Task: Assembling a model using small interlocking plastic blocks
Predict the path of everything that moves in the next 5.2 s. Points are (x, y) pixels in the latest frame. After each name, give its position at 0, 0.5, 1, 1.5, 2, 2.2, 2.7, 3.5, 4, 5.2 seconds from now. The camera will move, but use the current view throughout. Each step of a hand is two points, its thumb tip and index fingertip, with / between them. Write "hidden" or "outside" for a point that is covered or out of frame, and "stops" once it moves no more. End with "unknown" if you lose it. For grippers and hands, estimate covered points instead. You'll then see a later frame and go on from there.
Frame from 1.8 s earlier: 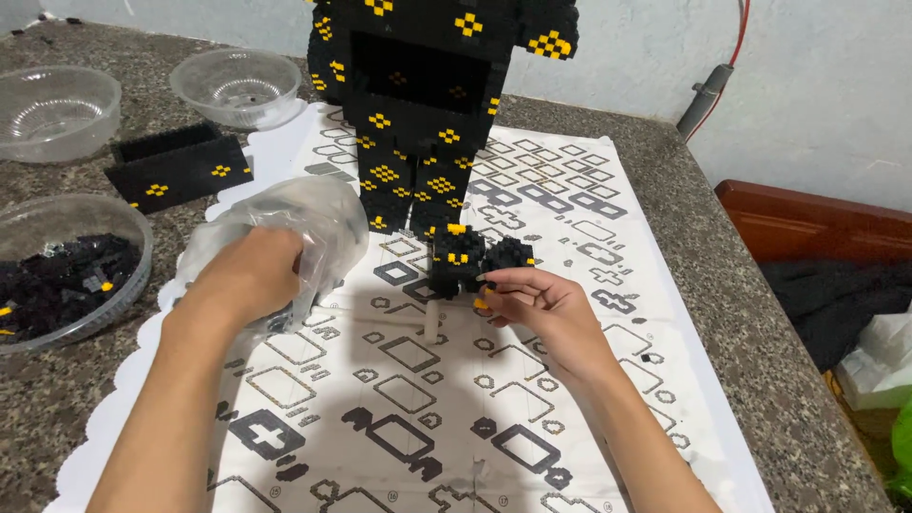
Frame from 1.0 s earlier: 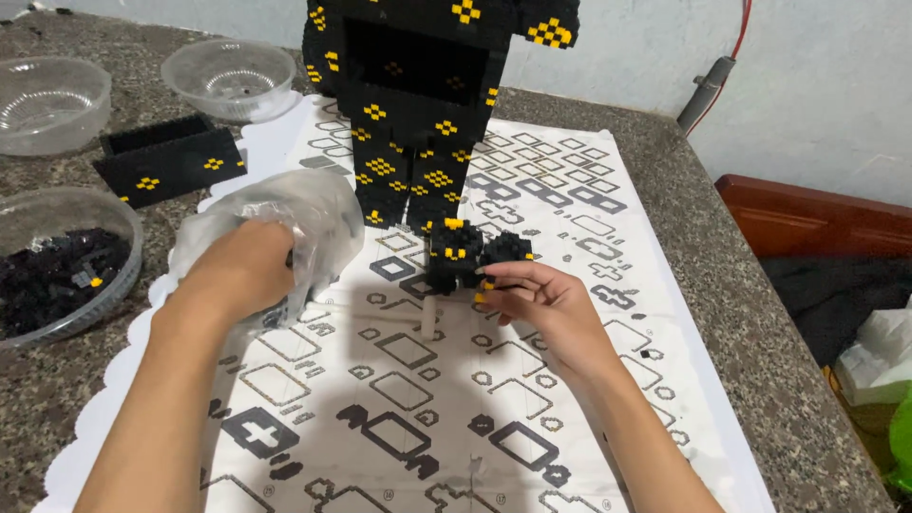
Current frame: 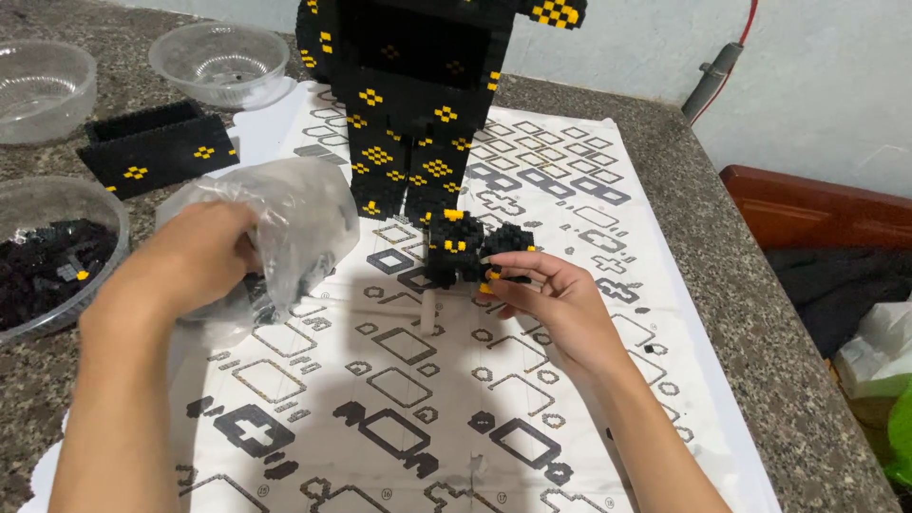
clear plastic bag of blocks: (271, 235) (258, 245) (265, 245) (266, 246) (266, 248) (265, 249) (265, 254) (262, 257) stops
left hand: (236, 258)/(251, 259) (193, 283)/(219, 276) (252, 260)/(270, 241) (241, 280)/(247, 269) (260, 283)/(273, 275) (264, 293)/(274, 288) (312, 313)/(307, 284) (261, 307)/(254, 294) (226, 265)/(256, 274) (254, 277)/(265, 274)

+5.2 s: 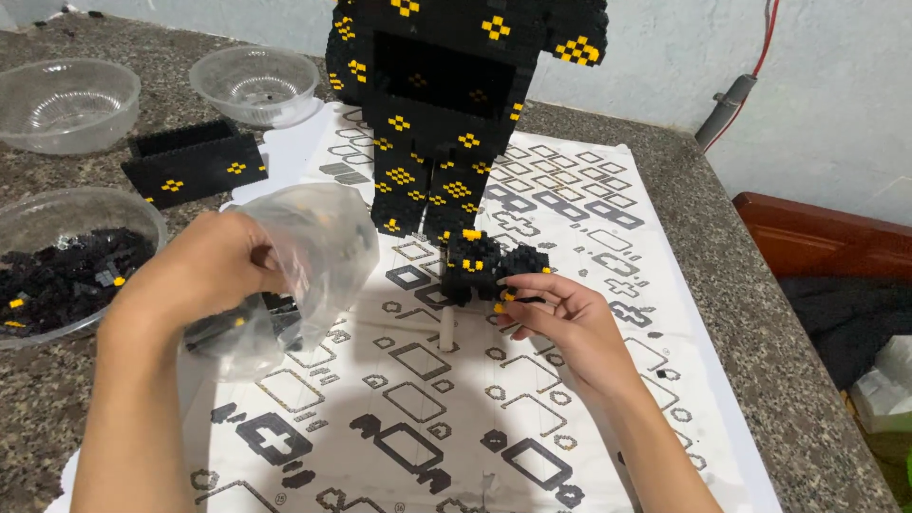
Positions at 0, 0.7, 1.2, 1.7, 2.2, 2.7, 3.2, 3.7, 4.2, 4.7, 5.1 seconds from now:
small black and yellow block assembly: (504, 301) (504, 301) (505, 299) (504, 300) (505, 299) (504, 309) (491, 323) stops
left hand: (279, 290)/(291, 287) (271, 264)/(265, 283) (291, 316)/(284, 302) (290, 312)/(322, 283) (281, 288)/(285, 275) (330, 328)/(356, 326) (478, 307)/(484, 295) stops
right hand: (511, 311)/(504, 281) (512, 310)/(503, 282) (512, 312)/(503, 282) (511, 312)/(504, 283) (511, 310)/(503, 281) (509, 315)/(498, 285) (494, 334)/(489, 307) (491, 325)/(489, 298) stops

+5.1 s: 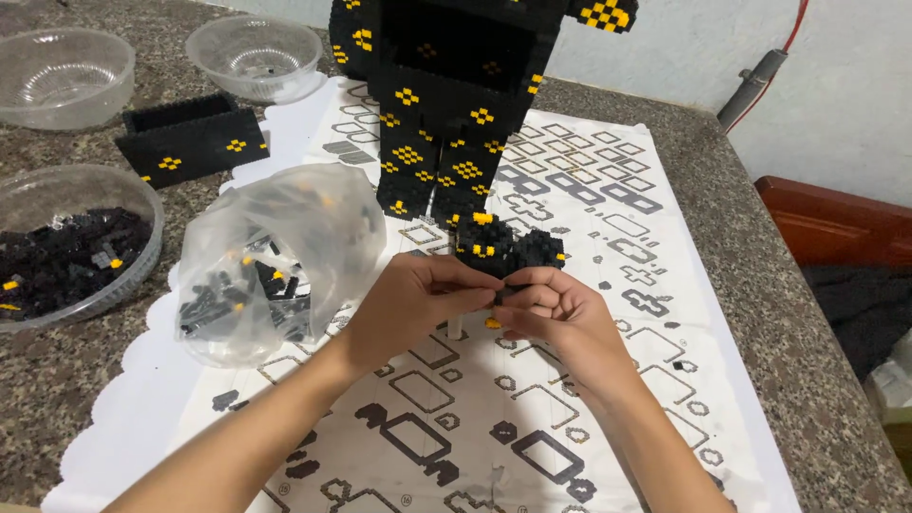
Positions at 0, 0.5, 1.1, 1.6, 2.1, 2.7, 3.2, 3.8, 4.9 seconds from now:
small black and yellow block assembly: (497, 309) (498, 310) (487, 333) (487, 331) (485, 332) (483, 335) (485, 344) (485, 347) (495, 359)
small white plastic hammer: (455, 326) (455, 326) (452, 313) (499, 282) (505, 304) (500, 319) (483, 323) (482, 329) (499, 332)
left hand: (489, 296)/(496, 279) (488, 294)/(498, 280) (445, 326)/(433, 303) (468, 291)/(468, 305) (483, 310)/(475, 325) (477, 327)/(473, 338) (463, 331)/(459, 336) (467, 335)/(464, 339) (483, 333)/(481, 337)
right hand: (499, 315)/(504, 281) (496, 319)/(504, 278) (493, 341)/(487, 313) (496, 351)/(496, 304) (499, 345)/(500, 299) (507, 344)/(499, 299) (501, 350)/(496, 301) (502, 351)/(493, 306) (500, 350)/(493, 311)

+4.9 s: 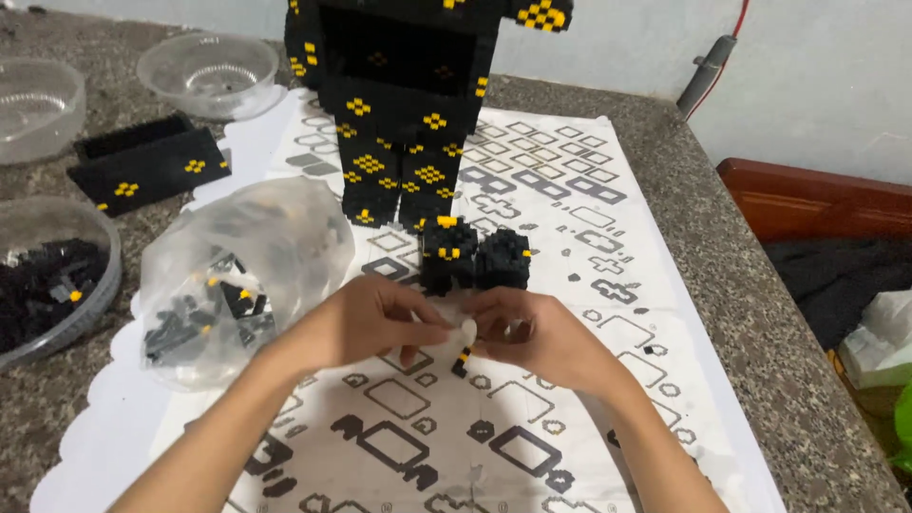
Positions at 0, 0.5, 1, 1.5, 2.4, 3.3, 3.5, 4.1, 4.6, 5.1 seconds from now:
small black and yellow block assembly: (463, 361) (471, 352) (465, 330) (452, 340) (472, 325) (489, 298) (489, 299) (483, 299) (481, 304) (475, 310)
small white plastic hammer: (462, 333) (438, 318) (429, 327) stops
tiny black block: hidden hidden hidden hidden hidden hidden (244, 298) (277, 215) (375, 267) (453, 243)
left hand: (447, 336)/(447, 339) (423, 324)/(422, 317) (443, 329)/(449, 321) (446, 332)/(448, 330) (237, 312)/(252, 316) (252, 322)/(241, 332) (230, 313)/(254, 295) (291, 223)/(287, 196) (366, 267)/(372, 259) (455, 259)/(456, 236)
right hand: (467, 351)/(458, 313) (483, 359)/(465, 336) (468, 353)/(457, 341) (460, 359)/(448, 348) (478, 315)/(460, 303) (494, 290)/(482, 279) (496, 290)/(483, 278) (495, 295)/(478, 284) (487, 301)/(480, 297) (483, 305)/(476, 300)

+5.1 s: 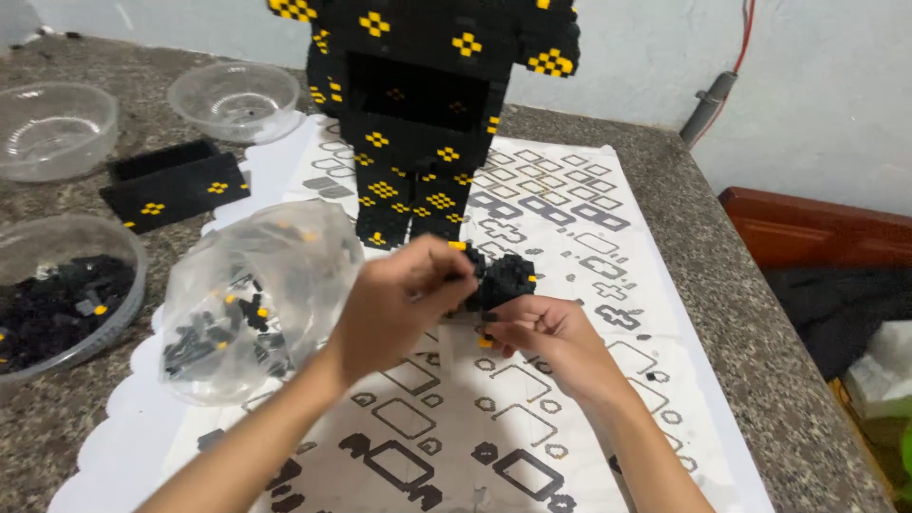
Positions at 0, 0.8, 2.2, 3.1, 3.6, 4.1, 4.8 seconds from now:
small black and yellow block assembly: (486, 333) (473, 346) (507, 328) (492, 340) (490, 343) (487, 345) (484, 351)
tiny black block: (467, 271) hidden (479, 304) (485, 323) (485, 330) (485, 332) (481, 339)
left hand: (469, 286)/(471, 264) (369, 217)/(377, 206) (469, 310)/(474, 295) (476, 323)/(486, 318) (471, 325)/(484, 323) (471, 322)/(485, 323) (469, 330)/(483, 328)
right hand: (493, 330)/(486, 325) (476, 345)/(462, 325) (513, 326)/(508, 296) (494, 339)/(493, 315) stops

